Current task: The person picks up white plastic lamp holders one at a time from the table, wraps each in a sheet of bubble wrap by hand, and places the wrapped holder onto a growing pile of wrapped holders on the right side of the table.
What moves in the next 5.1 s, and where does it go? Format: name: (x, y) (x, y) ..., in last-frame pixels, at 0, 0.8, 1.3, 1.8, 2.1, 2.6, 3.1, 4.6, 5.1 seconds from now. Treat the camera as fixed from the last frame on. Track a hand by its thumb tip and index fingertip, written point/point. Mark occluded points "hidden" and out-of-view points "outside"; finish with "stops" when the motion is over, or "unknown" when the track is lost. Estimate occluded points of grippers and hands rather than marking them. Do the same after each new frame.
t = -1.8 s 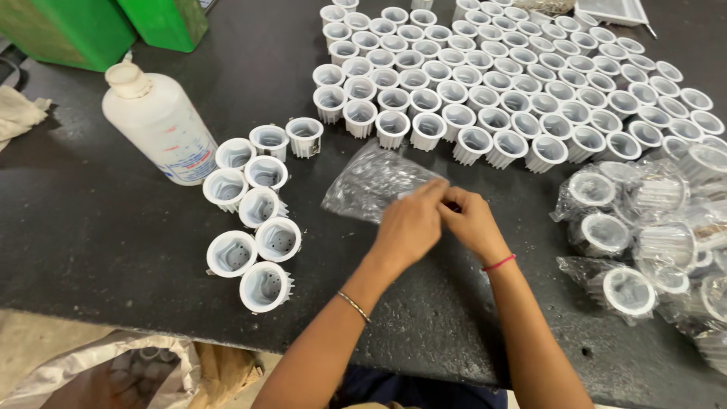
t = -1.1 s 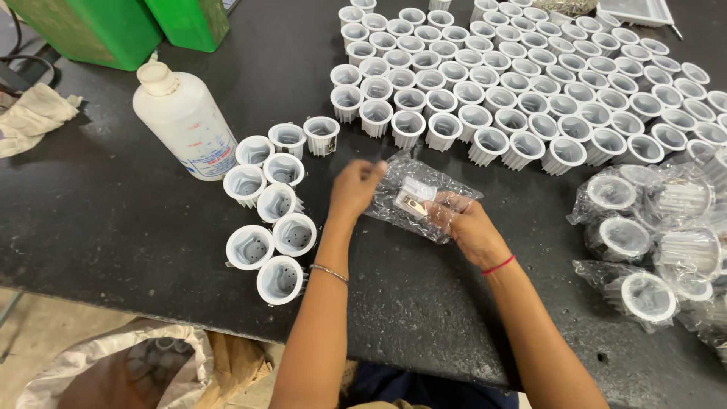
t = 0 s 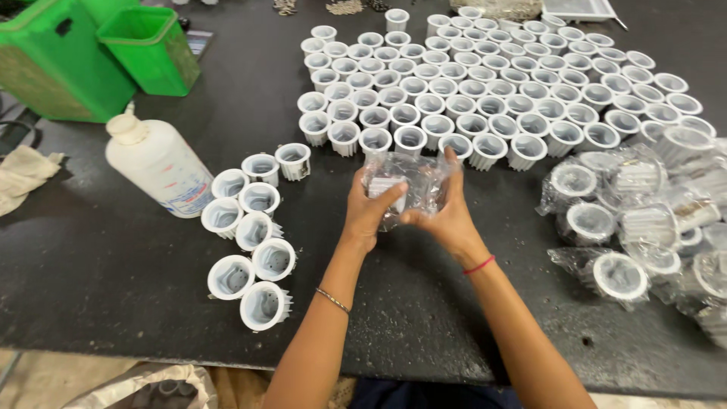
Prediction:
white ribbed plastic lamp holder: (387, 193) (387, 201) (386, 203) (385, 200) (547, 98) outside outside hidden hidden
clear plastic wrapping bag: (406, 187) (388, 202) (385, 206) (385, 202) (546, 100) outside outside hidden hidden
left hand: (401, 187)/(383, 166) (389, 187)/(386, 176) (385, 192)/(383, 182) (365, 185)/(390, 178) (352, 176)/(369, 163) (367, 180)/(373, 166) (370, 185)/(376, 173) (549, 408)/(567, 384) (568, 364)/(560, 292)
right hand: (400, 221)/(446, 152) (415, 214)/(399, 187) (402, 211)/(402, 196) (399, 216)/(400, 198) (540, 141)/(557, 132) outside outside outside (680, 352)/(695, 351)

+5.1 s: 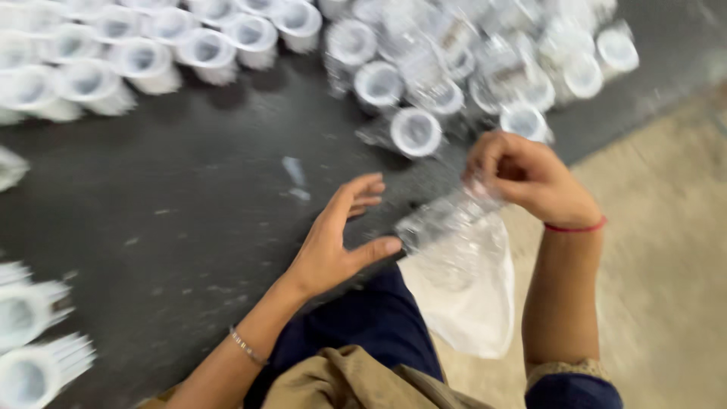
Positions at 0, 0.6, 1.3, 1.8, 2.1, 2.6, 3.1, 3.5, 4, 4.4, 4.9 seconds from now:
white ribbed plastic lamp holder: outside outside outside outside outside outside outside outside (18, 269) (195, 112) (180, 155)
clear plastic wrapping bag: (449, 227) (192, 126) (117, 127) (166, 139) (204, 142) (169, 155) (109, 156) (105, 148) (131, 136) (102, 157) (117, 154)
left hand: (397, 245)/(376, 176) (67, 121)/(116, 128) (134, 163)/(116, 102) (223, 190)/(210, 118) (151, 142)/(136, 128) (110, 157)/(106, 169) (186, 155)/(148, 142) (184, 151)/(173, 144) (206, 163)/(187, 136) (147, 156)/(125, 115) (202, 159)/(177, 120)
right hand: (483, 186)/(492, 180) (233, 81)/(242, 74) (173, 142)/(149, 124) (211, 158)/(187, 106) (194, 180)/(175, 94) (204, 193)/(173, 151) (203, 183)/(172, 132) (118, 190)/(91, 179) (95, 257)/(70, 250) (231, 84)/(221, 96) (223, 137)/(215, 141)

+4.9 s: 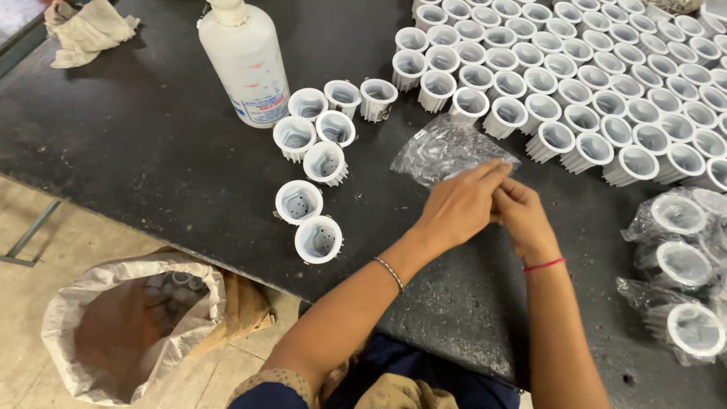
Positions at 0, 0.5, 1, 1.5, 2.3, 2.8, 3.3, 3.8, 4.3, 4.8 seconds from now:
white ribbed plastic lamp holder: (463, 178) (468, 179) (463, 174) (438, 144) (470, 172) (462, 163) (455, 153) (471, 161) outside outside
clear plastic wrapping bag: (446, 153) (462, 172) (477, 184) (464, 147) (474, 168) (460, 160) (451, 152) (466, 159) outside outside
left hand: (492, 198)/(506, 165) (507, 221)/(543, 185) (457, 151)/(454, 156) (441, 136)/(441, 125) (482, 181)/(478, 152) (470, 163)/(458, 140) (463, 159)/(455, 137) (444, 143)/(472, 133) (457, 144)/(466, 121) (457, 146)/(462, 129)
right hand: (495, 188)/(483, 185) (484, 193)/(482, 190) (479, 186)/(473, 183) (553, 162)/(550, 145) (497, 170)/(506, 169) (482, 180)/(505, 165) (475, 179)/(476, 167) (468, 179)/(481, 158) outside outside

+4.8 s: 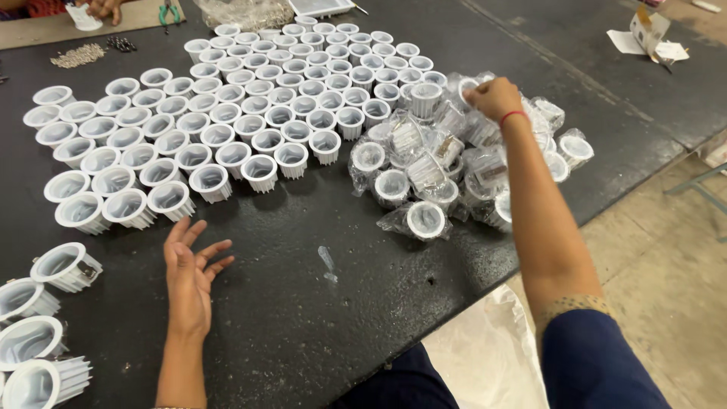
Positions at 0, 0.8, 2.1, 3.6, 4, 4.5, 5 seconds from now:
clear plastic wrapping bag: hidden hidden hidden (257, 222) (258, 229) (191, 234) (219, 227)
left hand: (176, 246)/(187, 218) (201, 249)/(205, 231) (216, 278)/(223, 283) (212, 227)/(206, 225) (244, 243)/(228, 225) (207, 238)/(194, 229) (217, 242)/(209, 227)
right hand: (470, 93)/(477, 91) (551, 333)/(534, 340) (448, 375)/(445, 361) (288, 185)/(288, 182) (286, 189)/(290, 187) (266, 196)/(268, 195) (253, 235)/(251, 214)

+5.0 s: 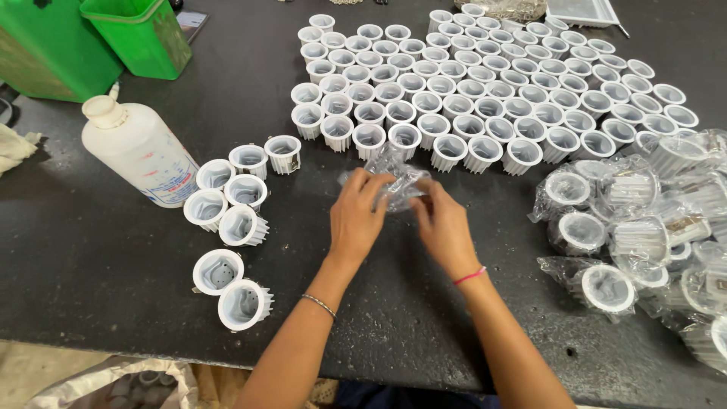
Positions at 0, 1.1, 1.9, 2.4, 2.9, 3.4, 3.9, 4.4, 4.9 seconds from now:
white ribbed plastic lamp holder: (241, 226) (241, 226) (241, 226) (248, 223) (443, 165) (402, 188) (386, 188) (377, 206) (378, 195)
clear plastic wrapping bag: (392, 182) (383, 200) (351, 188) (366, 178) (355, 186) (354, 178) (368, 188) (394, 205) (406, 201)
left hand: (387, 194)/(390, 178) (346, 174)/(342, 187) (396, 202)/(391, 183) (403, 197)/(407, 192) (388, 199)/(398, 173) (391, 204)/(402, 177) (415, 222)/(429, 189) (351, 167)/(349, 164) (379, 185)/(379, 182)
right hand: (411, 203)/(419, 184) (402, 232)/(403, 184) (425, 187)/(415, 166) (270, 229)/(261, 226) (463, 172)/(452, 164) (414, 194)/(407, 196) (408, 202)/(402, 201) (388, 207)/(385, 209) (394, 202)/(390, 202)

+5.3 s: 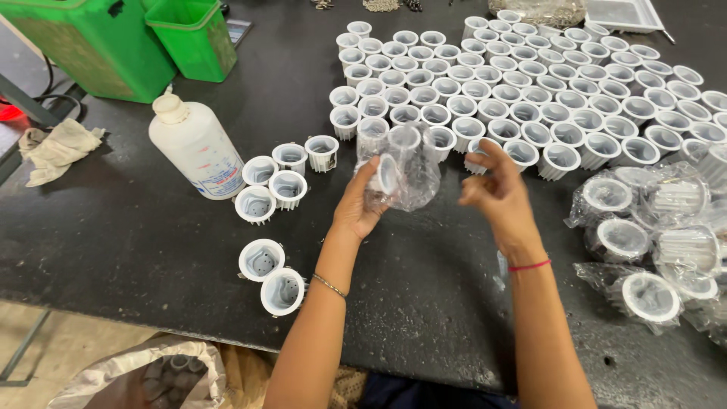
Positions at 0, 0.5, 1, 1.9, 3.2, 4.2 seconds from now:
white ribbed plastic lamp holder: (384, 177) (415, 194) (404, 183) (403, 184) (406, 184) outside
clear plastic wrapping bag: (403, 173) (429, 188) (404, 178) (403, 179) (404, 179) outside
left hand: (376, 163)/(382, 160) (426, 192)/(421, 178) (396, 171)/(409, 169) (393, 169)/(402, 164) (381, 171)/(414, 173) (405, 178)/(417, 165)
right hand: (457, 198)/(473, 153) (445, 191)/(460, 162) (423, 205)/(423, 178) (419, 200)/(418, 184) (409, 203)/(423, 180) outside

